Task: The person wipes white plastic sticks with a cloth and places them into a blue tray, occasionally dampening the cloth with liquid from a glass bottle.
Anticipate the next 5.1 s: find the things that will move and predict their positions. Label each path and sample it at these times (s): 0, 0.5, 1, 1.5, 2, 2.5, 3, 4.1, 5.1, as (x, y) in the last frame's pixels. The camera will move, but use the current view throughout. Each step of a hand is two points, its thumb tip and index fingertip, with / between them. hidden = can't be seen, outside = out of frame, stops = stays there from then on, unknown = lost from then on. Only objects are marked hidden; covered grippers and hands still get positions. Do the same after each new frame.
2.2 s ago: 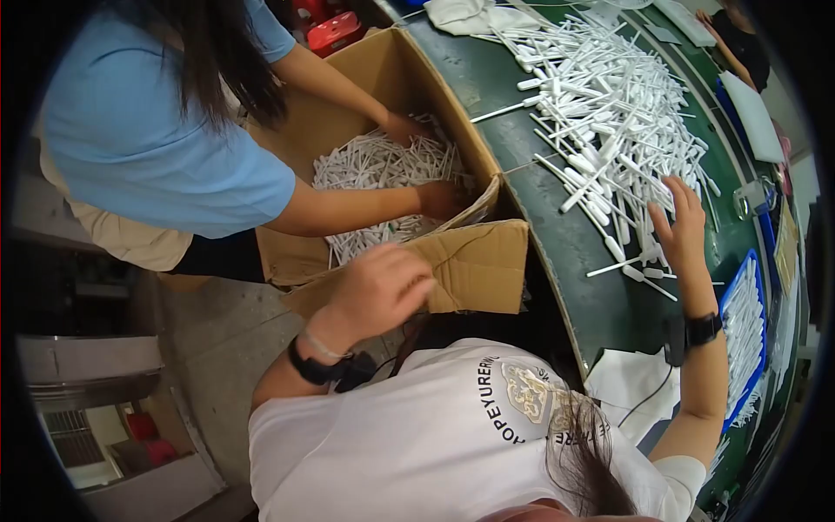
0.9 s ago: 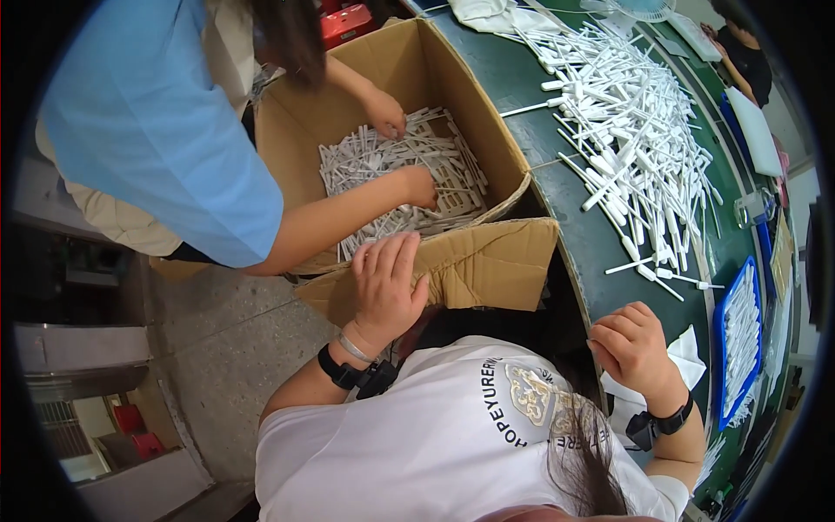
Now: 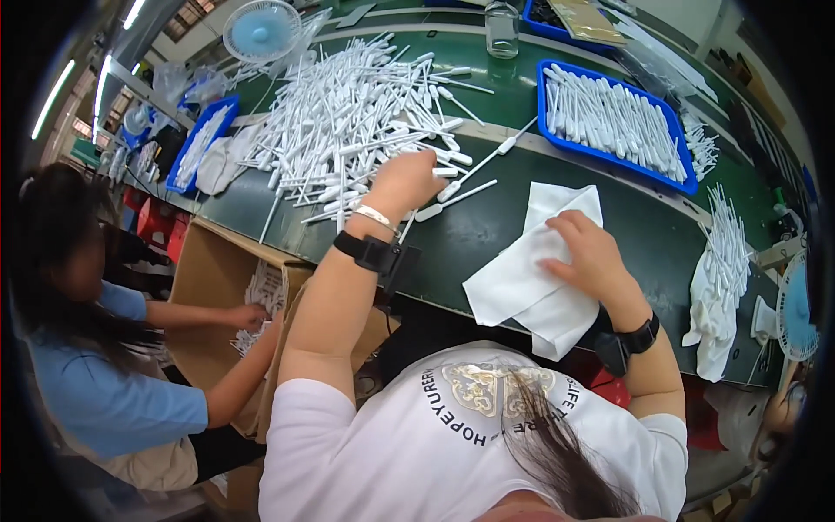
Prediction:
white wiping cloth: (538, 274) (544, 265) (558, 251) (534, 263) (541, 277) (548, 255) (552, 254) (539, 253) (527, 276)
white plastic stick: hidden (341, 150) (497, 215) (533, 208) (552, 202) (550, 237) (549, 233) (527, 220) (515, 207)
left hand: (436, 180)/(429, 170) (359, 148)/(355, 136) (462, 236)/(475, 231) (513, 240)/(519, 239) (526, 232)/(530, 230) (525, 260)/(526, 249) (522, 252)/(527, 242) (511, 243)/(511, 251) (510, 188)/(517, 197)
right hand: (553, 261)/(558, 227) (602, 253)/(618, 237) (592, 224)/(597, 219) (556, 228)/(560, 223) (552, 233)/(554, 215) (568, 221)/(557, 210) (575, 212)/(563, 206) (566, 223)/(550, 212) (536, 243)/(524, 237)

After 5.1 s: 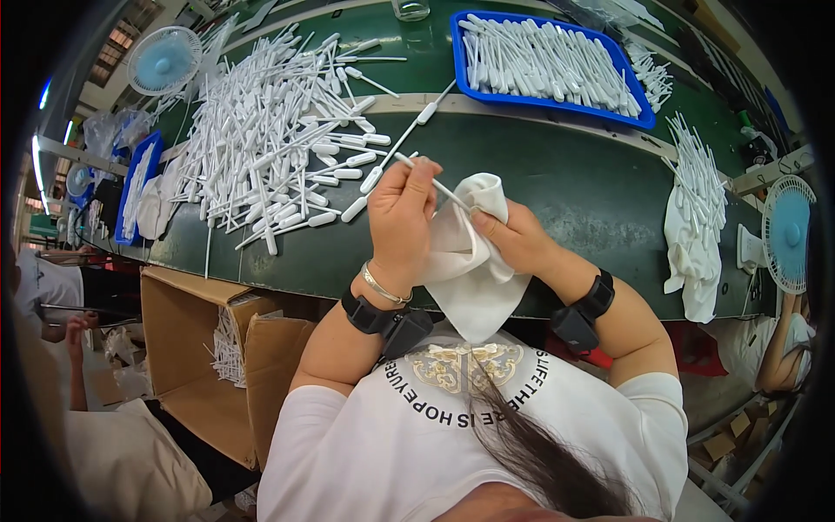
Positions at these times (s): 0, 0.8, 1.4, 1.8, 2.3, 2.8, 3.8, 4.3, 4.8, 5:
white wiping cloth: (470, 258) (473, 263) (470, 248) (482, 256) (478, 276) (490, 279) (491, 257) (491, 259) (488, 247) (484, 242)
white plastic stick: (437, 185) (420, 184) (404, 176) (448, 193) (460, 185) (462, 222) (495, 47) hidden hidden hidden
white plastic stick: (436, 103) (436, 103) (436, 103) hidden hidden hidden hidden (429, 105) (410, 119) (426, 150)
left hand: (426, 166)/(439, 173) (385, 163)/(400, 170) (373, 162)/(391, 168) (464, 198)/(465, 194) (477, 198)/(472, 194) (469, 221)/(467, 216) (521, 40)/(508, 49) (424, 115)/(411, 111) (412, 147)/(420, 156) (436, 179)/(447, 189)
right hand: (474, 218)/(460, 212) (476, 225)/(465, 209) (480, 216)/(467, 196) (487, 204)/(478, 190) (470, 224)/(465, 197) (475, 227)/(469, 224) (479, 206)/(476, 201) (484, 203)/(481, 200) (498, 186)/(490, 185) (505, 181)/(494, 175)

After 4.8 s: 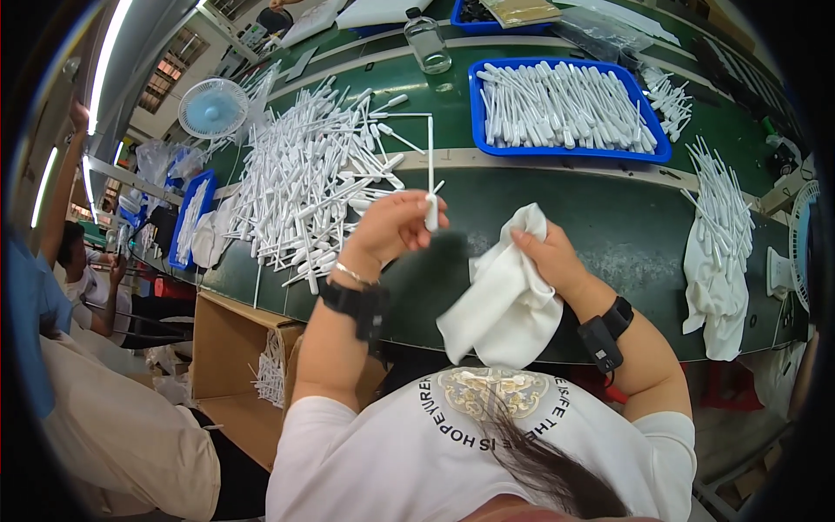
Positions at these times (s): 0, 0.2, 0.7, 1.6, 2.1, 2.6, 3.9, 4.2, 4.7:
white wiping cloth: (504, 294) (498, 290) (505, 293) (522, 276) (499, 303) (498, 312) (508, 279) (499, 289) (504, 288)
white plastic stick: (431, 176) (442, 206) (458, 230) (512, 257) (496, 225) (431, 245) (516, 145) (497, 111) hidden
white plastic stick: (398, 215) (398, 215) (398, 215) (398, 215) (398, 215) (398, 215) hidden hidden (415, 209)
left hand: (431, 203)/(440, 211) (452, 233)/(463, 242) (467, 264)/(471, 271) (499, 291)/(497, 294) (487, 275)/(482, 239) (438, 237)/(455, 242) (521, 129)/(513, 131) (512, 98)/(508, 104) (393, 236)/(389, 228)
right hand: (511, 236)/(506, 235) (517, 232)/(508, 226) (523, 234)/(520, 230) (537, 214)/(524, 210) (486, 275)/(483, 254) (492, 275)/(490, 261) (515, 220)/(511, 221) (505, 235)/(505, 237) (511, 233)/(507, 231)

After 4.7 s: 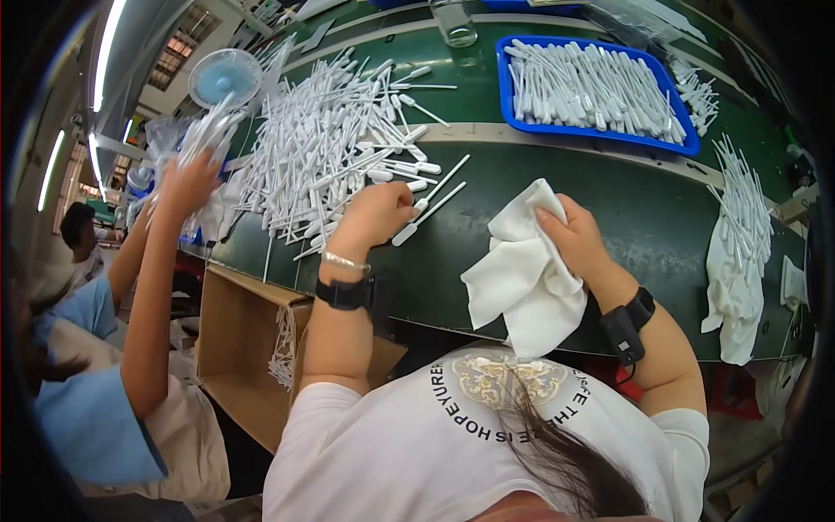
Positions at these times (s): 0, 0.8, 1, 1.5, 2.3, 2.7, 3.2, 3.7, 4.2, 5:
white wiping cloth: (528, 271) (536, 274) (536, 273) (536, 283) (539, 269) (535, 270) (531, 293) (496, 195) (528, 271) hidden
white plastic stick: (440, 184) (535, 213) (547, 215) (549, 227) (516, 210) (509, 209) (605, 181) (750, 242) hidden hidden
white plastic stick: (428, 214) (428, 214) (428, 214) (428, 214) (428, 214) (428, 214) (428, 214) (428, 214) (428, 214) (447, 193)
left hand: (413, 211)/(409, 203) (509, 241)/(509, 238) (527, 250)/(525, 240) (527, 255)/(520, 240) (510, 243)/(516, 250) (503, 242)/(508, 248) (592, 212)/(593, 224) (752, 233)/(748, 231) (516, 147)/(517, 149) (434, 220)/(424, 210)
right hand: (538, 215)/(534, 213) (549, 213)/(540, 206) (550, 210)/(543, 201) (543, 221)/(543, 210) (561, 202)/(545, 199) (557, 206)/(542, 201) (552, 215)/(547, 214) (543, 189)/(551, 185) (537, 210)/(533, 205) unknown

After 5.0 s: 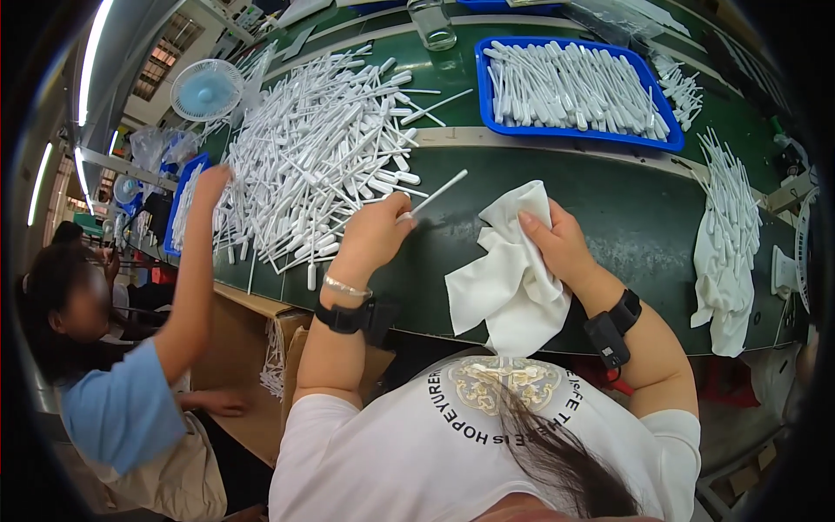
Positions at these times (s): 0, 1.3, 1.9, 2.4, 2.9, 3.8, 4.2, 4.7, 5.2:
white wiping cloth: hidden (523, 269) (529, 265) (521, 265) (516, 267) (500, 278) (510, 276) (519, 273) (501, 273)
white plastic stick: (428, 200) (497, 234) (501, 255) (614, 163) hidden hidden hidden hidden hidden
left hand: (416, 227)/(406, 217) (492, 269)/(497, 276) (502, 271)/(506, 273) (496, 262)/(501, 236) (493, 276)/(501, 260) (362, 268)/(355, 256) (389, 266)/(372, 255) (369, 276)/(356, 274) (373, 279)/(349, 255)

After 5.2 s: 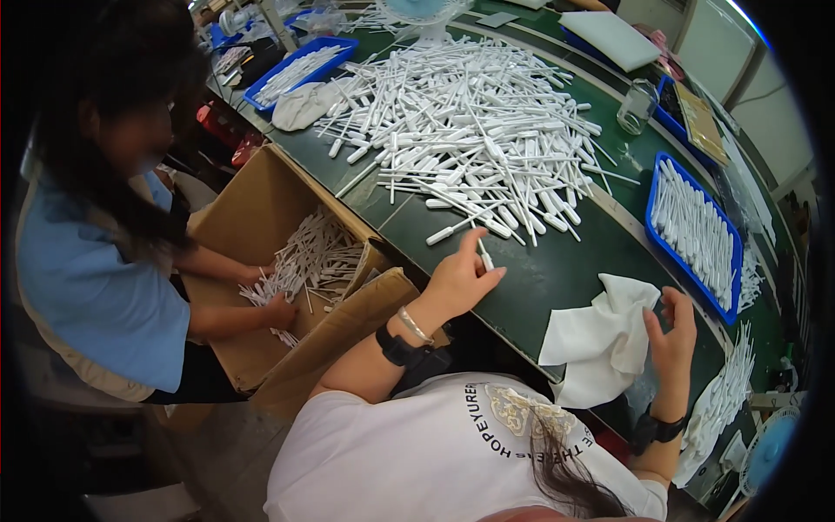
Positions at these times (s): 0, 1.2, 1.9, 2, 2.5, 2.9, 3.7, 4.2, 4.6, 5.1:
white wiping cloth: (601, 339) (601, 339) (601, 339) (601, 339) (601, 339) (601, 339) (593, 335) (598, 301) (571, 329) (569, 320)
white plastic stick: (479, 244) (486, 247) (486, 247) (486, 247) (486, 247) (486, 247) (490, 252) (501, 268) (577, 275) (622, 294)
left hand: (497, 274)/(484, 237) (500, 275)/(500, 274) (490, 274)/(491, 272) (489, 274)/(490, 272) (464, 264)/(463, 261) (466, 270)/(465, 267) (516, 270)/(498, 260) (496, 278)/(506, 276) (548, 304)/(554, 303) (588, 320)/(582, 311)
right hand: (648, 314)/(665, 290) (440, 108)/(438, 112) (720, 221)/(714, 204) (750, 277)/(746, 263) (769, 301)/(771, 300) (747, 276)/(749, 272) (628, 334)/(640, 306) (648, 290)/(653, 271) (596, 310)/(595, 288) (601, 303)/(606, 298)

